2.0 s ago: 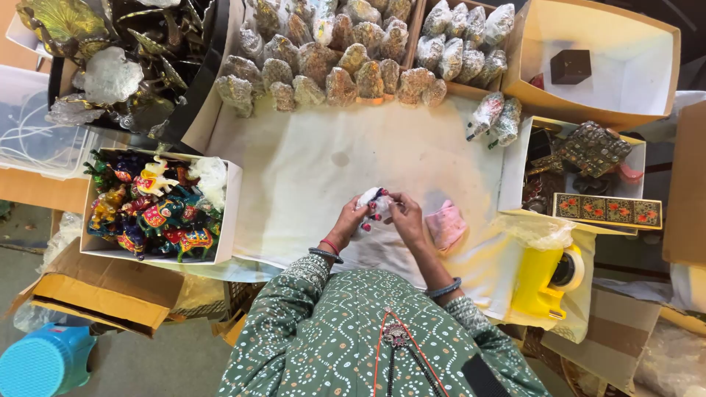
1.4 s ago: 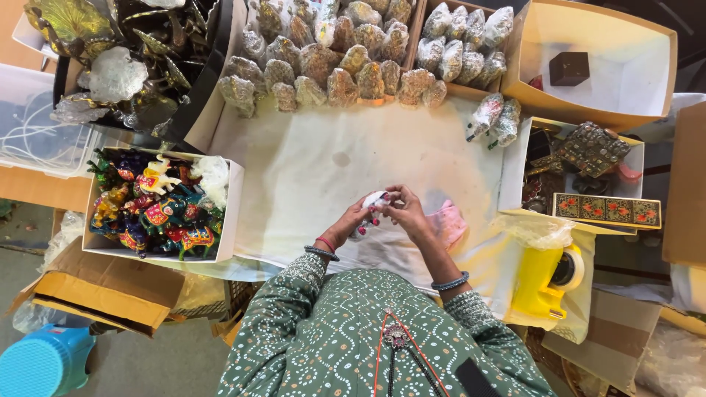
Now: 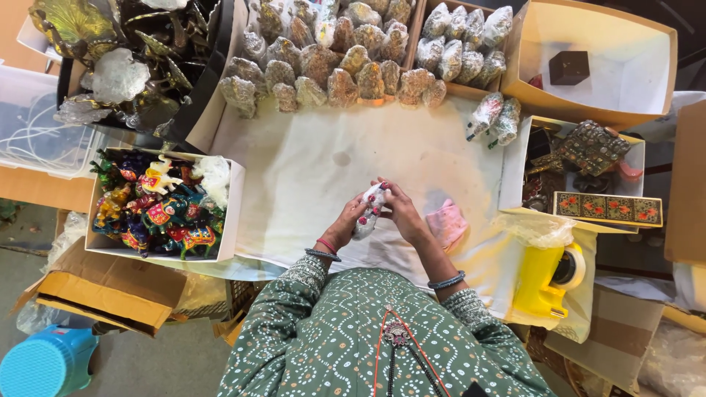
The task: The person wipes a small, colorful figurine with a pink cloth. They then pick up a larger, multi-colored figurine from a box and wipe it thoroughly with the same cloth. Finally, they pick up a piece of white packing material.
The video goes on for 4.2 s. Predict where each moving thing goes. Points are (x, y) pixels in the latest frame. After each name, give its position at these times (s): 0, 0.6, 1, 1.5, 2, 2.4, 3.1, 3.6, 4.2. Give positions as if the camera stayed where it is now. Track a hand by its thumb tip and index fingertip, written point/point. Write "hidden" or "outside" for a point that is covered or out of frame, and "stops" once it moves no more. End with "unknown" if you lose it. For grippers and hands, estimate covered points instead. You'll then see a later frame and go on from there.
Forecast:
plastic-wrapped painted animal figurine: (370, 210) (367, 203) (371, 203) (364, 204) (369, 211) (367, 214) (369, 195) stops
left hand: (369, 203)/(377, 191) (368, 197)/(372, 182) (373, 201)/(373, 181) (361, 193)/(369, 182) (366, 200)/(382, 198) (369, 205)/(380, 197) (369, 188)/(374, 180) stops
right hand: (386, 192)/(379, 178) (391, 199)/(396, 177) (370, 209)/(390, 179) (365, 203)/(377, 176) (383, 195)/(382, 175) (377, 194)/(374, 188) (371, 202)/(382, 180) (372, 207)/(383, 180) (372, 205)/(390, 179)

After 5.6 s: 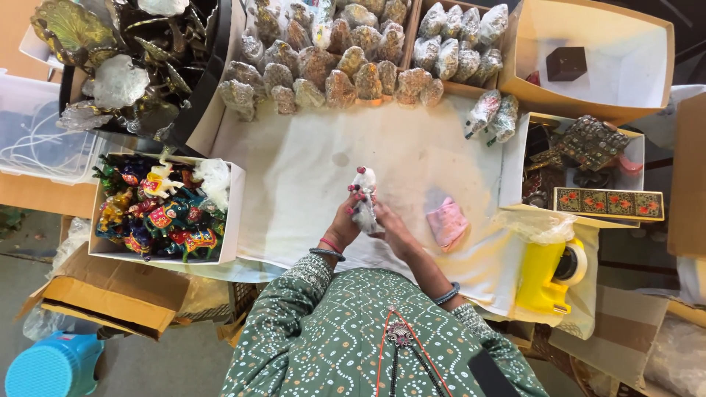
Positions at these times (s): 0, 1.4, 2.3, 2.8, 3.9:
plastic-wrapped painted animal figurine: (365, 201) (397, 187) (398, 186) (398, 186) (466, 123)
left hand: (360, 192)/(372, 185) (387, 205)/(388, 189) (386, 202)/(383, 183) (366, 202)/(367, 195) (377, 191)/(367, 168)
right hand: (379, 206)/(368, 201) (395, 215)/(415, 185) (394, 215)/(422, 191) (393, 200)/(410, 176) (453, 127)/(479, 119)

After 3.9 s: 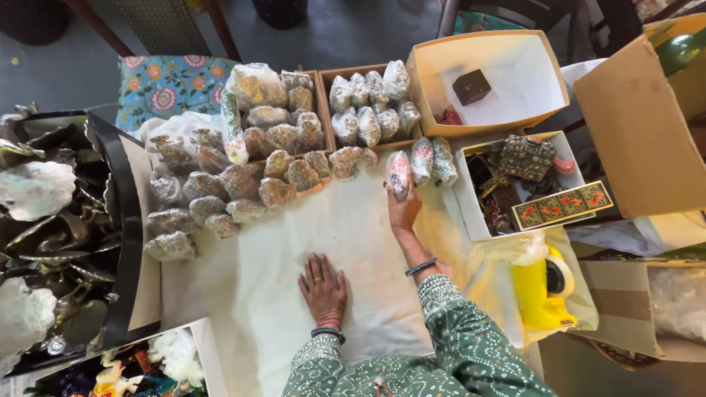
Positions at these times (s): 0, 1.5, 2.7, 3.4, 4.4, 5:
plastic-wrapped painted animal figurine: (398, 174) (398, 166) (384, 290) (366, 298) stops
left hand: (340, 272)/(320, 254) (341, 271)/(321, 252) (394, 307)/(378, 271) (375, 302)/(362, 284) (357, 291)/(366, 284) (356, 292)/(366, 289)
right hand: (388, 184)/(409, 169) (385, 202)/(410, 187) (386, 285)/(392, 292) (386, 321)/(384, 301) (383, 318)/(385, 292) (379, 309)/(376, 305)

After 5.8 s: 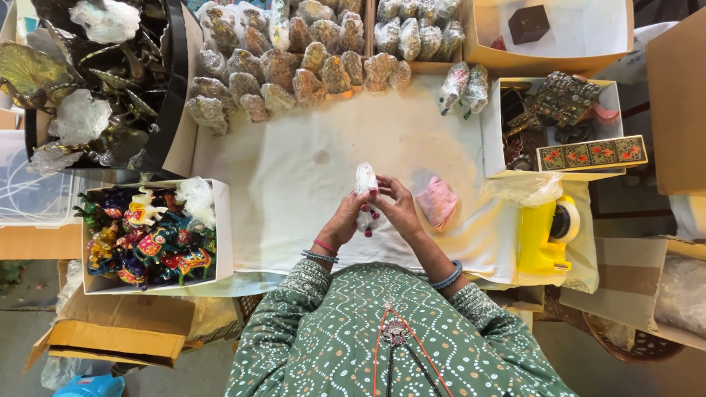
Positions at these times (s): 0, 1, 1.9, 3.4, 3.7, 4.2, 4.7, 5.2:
plastic-wrapped painted animal figurine: (366, 195) (359, 194) (361, 200) (371, 201) (382, 191) (385, 193) (387, 195) (393, 200)
left hand: (368, 191)/(377, 187) (355, 189)/(362, 187) (359, 194)/(367, 194) (369, 192)/(378, 195) (383, 183)/(389, 185) (385, 185)/(390, 186) (387, 188)/(393, 190) (397, 198)/(404, 194)
right hand: (370, 197)/(375, 177) (370, 213)/(366, 206) (375, 199)/(378, 188) (550, 261)/(552, 260) (566, 257)/(560, 258) (571, 259)/(569, 259) (552, 273)/(549, 274) (473, 239)/(470, 241)

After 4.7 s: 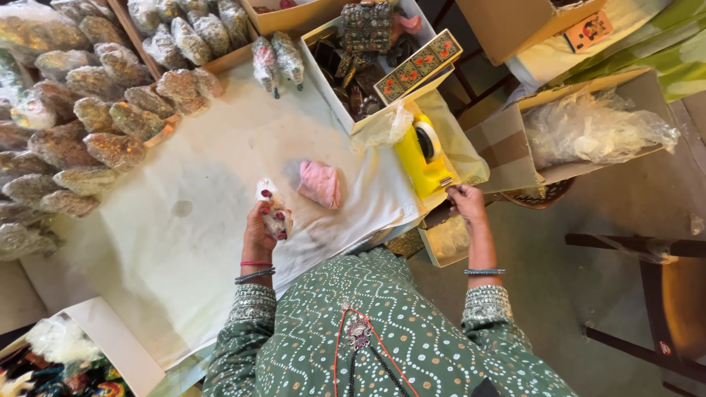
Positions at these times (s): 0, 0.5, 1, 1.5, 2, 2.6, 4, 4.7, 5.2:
plastic-wrapped painted animal figurine: (274, 208) (276, 214) (277, 218) (276, 218) (276, 215) (274, 215) (271, 215) (264, 220) (267, 215)
left hand: (269, 202)/(277, 199) (277, 211)/(283, 201) (277, 215)/(282, 209) (274, 213)/(282, 202) (271, 214)/(280, 201) (271, 216)/(264, 191) (261, 209)/(272, 198) (254, 211)/(275, 204) (253, 210)/(269, 203)
right hand: (447, 187)/(446, 190) (365, 205)/(365, 207) (283, 212)/(287, 214) (282, 208)/(285, 210) (281, 210)/(284, 212) (276, 211)/(279, 214) (271, 210)/(292, 206) (276, 214)/(271, 208) (287, 211)/(280, 205)

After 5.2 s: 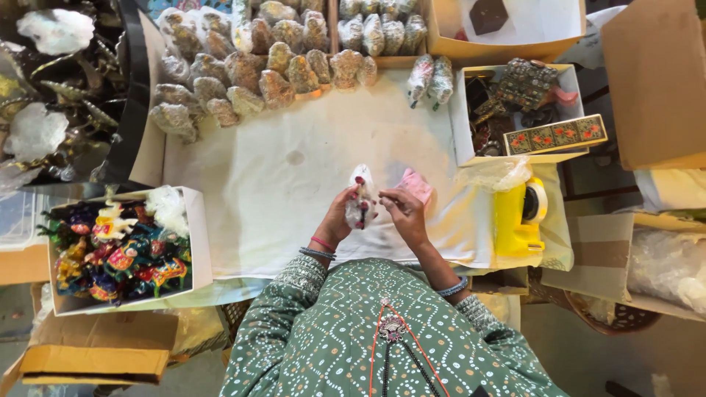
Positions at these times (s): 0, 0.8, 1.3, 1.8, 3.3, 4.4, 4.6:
plastic-wrapped painted animal figurine: (361, 196) (387, 198) (391, 197) (393, 200) (384, 212) (392, 202) (388, 202)
left hand: (353, 186)/(367, 188) (368, 183)/(395, 187) (381, 189)/(398, 192) (384, 193)/(397, 196) (386, 205)/(387, 186) (390, 208)/(377, 184) (390, 208)/(375, 183)
right hand: (383, 200)/(380, 193) (548, 234)/(550, 232) (556, 239)/(552, 243) (545, 253)/(543, 254) (394, 199)/(396, 191) (413, 222)/(420, 218) (382, 222)/(399, 210)

